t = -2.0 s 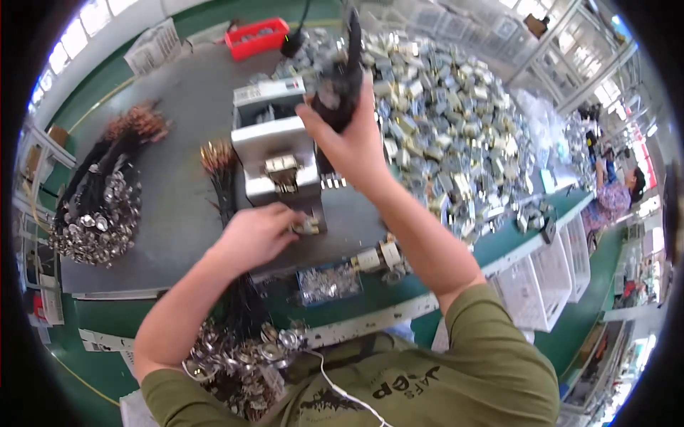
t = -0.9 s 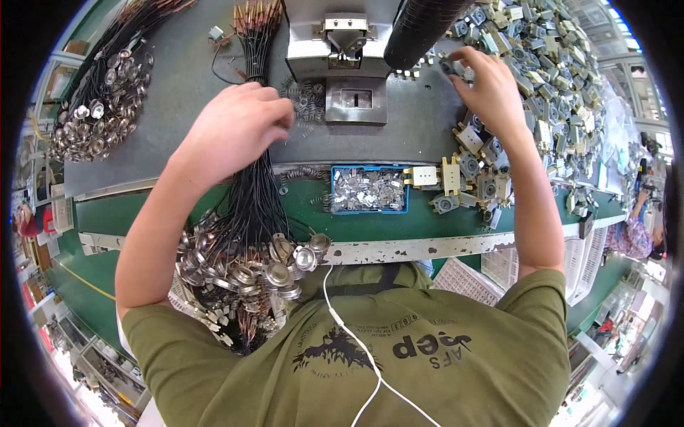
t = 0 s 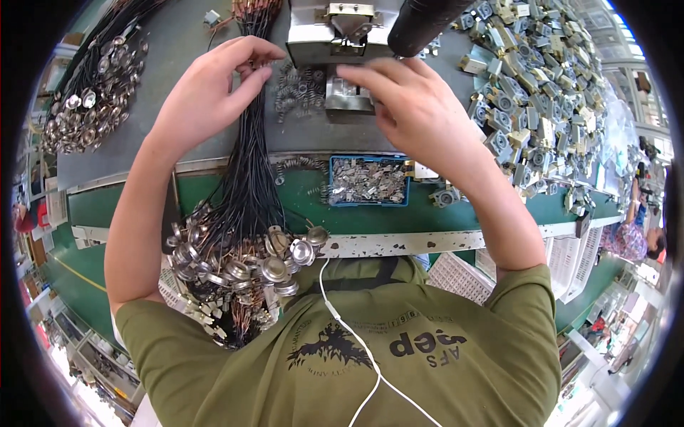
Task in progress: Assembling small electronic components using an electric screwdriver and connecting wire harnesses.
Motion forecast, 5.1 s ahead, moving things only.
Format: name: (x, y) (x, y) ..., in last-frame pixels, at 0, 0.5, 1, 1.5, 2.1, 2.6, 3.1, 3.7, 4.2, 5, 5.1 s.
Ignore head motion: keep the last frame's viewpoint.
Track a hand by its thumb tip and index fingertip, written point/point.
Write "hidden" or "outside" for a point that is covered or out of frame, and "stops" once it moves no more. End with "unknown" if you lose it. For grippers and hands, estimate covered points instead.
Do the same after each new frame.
gray switch housing with brass terminals: (366, 91) (346, 86) (359, 84) stops
black wire with round metal cap: hidden hidden hidden (263, 160) (281, 168) (285, 165) (292, 178) (302, 179) (296, 195) (330, 151) (331, 153)
small coil spring: (260, 64) (259, 79) hidden hidden hidden hidden hidden hidden hidden (289, 112) (324, 94)
left hand: (264, 73)/(274, 56) (253, 84)/(265, 66) (231, 172)/(237, 174) (222, 172)/(226, 175) (252, 191)/(264, 191) (245, 203)/(243, 206) (258, 208)/(265, 207) (258, 212)/(269, 214) (253, 214)/(263, 214) (281, 120)/(289, 106) (308, 94)/(317, 82)
right hand: (379, 103)/(352, 76) (360, 96)/(347, 78) (266, 165)/(274, 166) (264, 154)/(277, 154) (276, 177)/(279, 170) (281, 171)/(276, 161) (300, 197)/(288, 173) (315, 198)/(295, 155) (307, 236)/(295, 218) (357, 185)/(332, 169) (362, 189)/(333, 170)

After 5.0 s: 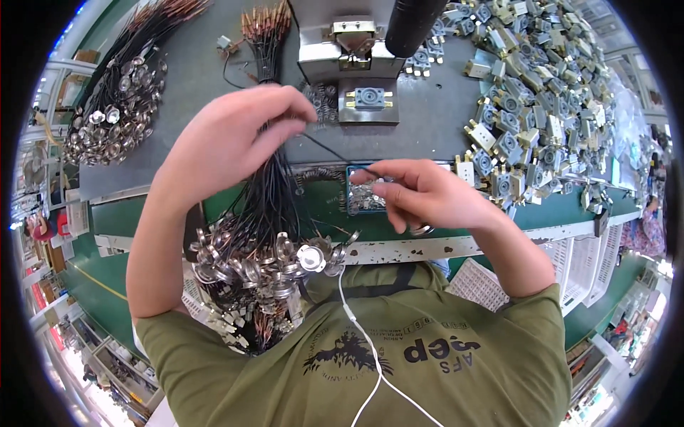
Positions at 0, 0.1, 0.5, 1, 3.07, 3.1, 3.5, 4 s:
black wire with round metal cap: (347, 160) (349, 162) (347, 163) (368, 169) (359, 132) (361, 126) (358, 131) (368, 146)
small coil spring: (307, 124) (339, 106) (371, 95) hidden hidden hidden hidden hidden
left hand: (300, 131)/(307, 118) (323, 107)/(331, 95) (368, 98)/(365, 90) (360, 137)/(370, 118) (337, 143)/(336, 135) (342, 143)/(343, 134) (325, 136)/(336, 130) (360, 153)/(341, 129)
right hand: (374, 191)/(350, 177) (379, 195)/(352, 178) (381, 193)/(357, 176) (390, 202)/(362, 182) (407, 153)/(386, 122) (416, 141)/(396, 108) (398, 142)/(387, 123) (390, 156)/(371, 132)

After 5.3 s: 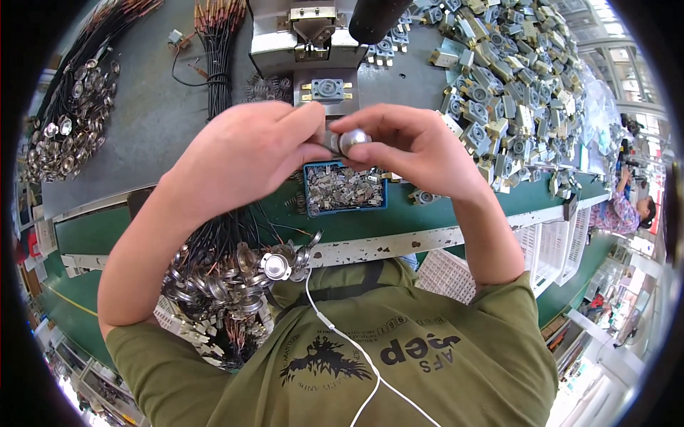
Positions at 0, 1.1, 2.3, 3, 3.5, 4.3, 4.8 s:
black electric screwdriver: (378, 16) (412, 14) outside outside (435, 2) (424, 55) outside
black wire with round metal cap: (332, 142) (318, 87) (317, 90) (320, 87) (325, 87) (269, 103) (269, 103)
left hand: (320, 156)/(312, 137) (319, 99)/(329, 78) (323, 106)/(329, 84) (321, 102)/(329, 81) (321, 101)/(331, 79) (343, 156)/(353, 145) (345, 198)/(345, 195)

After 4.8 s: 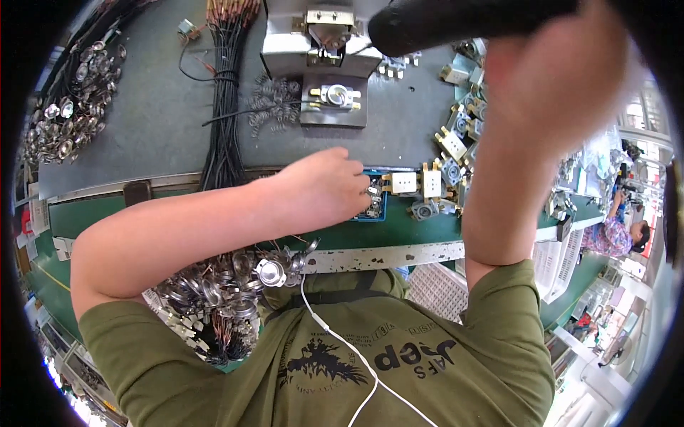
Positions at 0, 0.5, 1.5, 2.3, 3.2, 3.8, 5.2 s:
black electric screwdriver: (486, 13) outside (415, 6) (374, 11) (398, 6) (424, 9) outside
left hand: (339, 205)/(339, 202) (341, 206)/(349, 201) (310, 106)/(304, 99) (311, 111)/(305, 103) (309, 113)/(304, 102) (309, 112)/(306, 102) (323, 113)/(318, 98)

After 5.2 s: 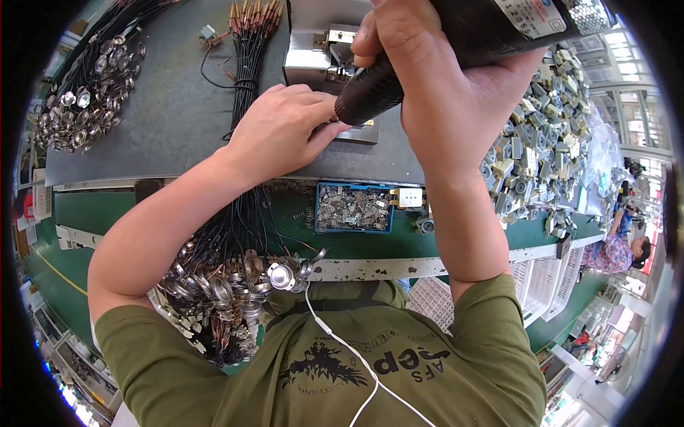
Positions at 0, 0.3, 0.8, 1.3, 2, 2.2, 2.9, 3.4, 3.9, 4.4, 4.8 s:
black electric screwdriver: (465, 32) (475, 35) (401, 24) (351, 44) (346, 70) (365, 42) (420, 62) stops
gray switch housing with brass terminals: (354, 115) (354, 115) (354, 115) (354, 115) (354, 115) (354, 115) (350, 137) (197, 54) stops
black wire with round metal cap: (343, 114) (343, 114) (343, 114) (343, 114) (343, 114) (343, 114) (335, 134) (269, 127) (206, 125) stops
gray switch housing with brass terminals: hidden hidden hidden hidden hidden hidden hidden (463, 107) (442, 131) (341, 119) (350, 107)
small coil spring: hidden hidden hidden hidden hidden hidden hidden hidden hidden (253, 72) (251, 113)
left hand: (341, 128)/(337, 113) (335, 129)/(334, 116) (329, 125)/(325, 117) (332, 120)/(319, 105) (333, 125)/(324, 102) (331, 123)/(321, 103) (329, 138)/(350, 119) (260, 120)/(259, 99) (282, 145)/(279, 134) (247, 84)/(252, 68) (245, 126)/(255, 105)
right hand: outside outside outside outside (284, 9)/outside (272, 27)/outside (508, 22)/(552, 6) (457, 113)/(463, 98) (424, 145)/(448, 122) (355, 135)/(357, 123) (353, 121)/(356, 112)

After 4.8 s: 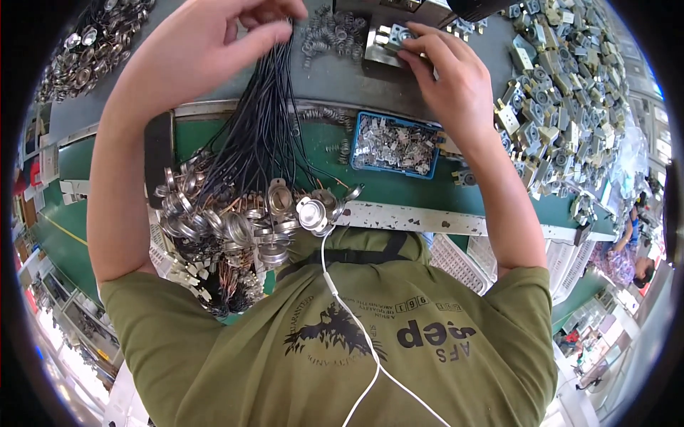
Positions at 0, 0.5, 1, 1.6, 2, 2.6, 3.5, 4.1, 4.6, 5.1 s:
black wire with round metal cap: hidden hidden hidden (283, 152) (302, 125) (314, 128) (374, 88) (372, 108) (396, 112) (415, 70)
small coil spring: (291, 23) hidden hidden hidden hidden hidden outside (405, 43) hidden hidden
left hand: (282, 36)/(296, 16) (276, 147)/(276, 144) (271, 157)/(271, 155) (256, 154)/(249, 160) (255, 153)/(247, 153) (271, 152)/(277, 152) outside (398, 43)/(397, 34) (362, 107)/(362, 93) (383, 67)/(402, 53)
right hand: (402, 53)/(408, 43) (412, 57)/(405, 39) (403, 73)/(392, 59) (282, 158)/(293, 151) (311, 143)/(312, 143) (316, 146)/(312, 133) (431, 160)/(394, 144) (417, 152)/(384, 134) (430, 135)/(410, 134) (450, 90)/(442, 51)

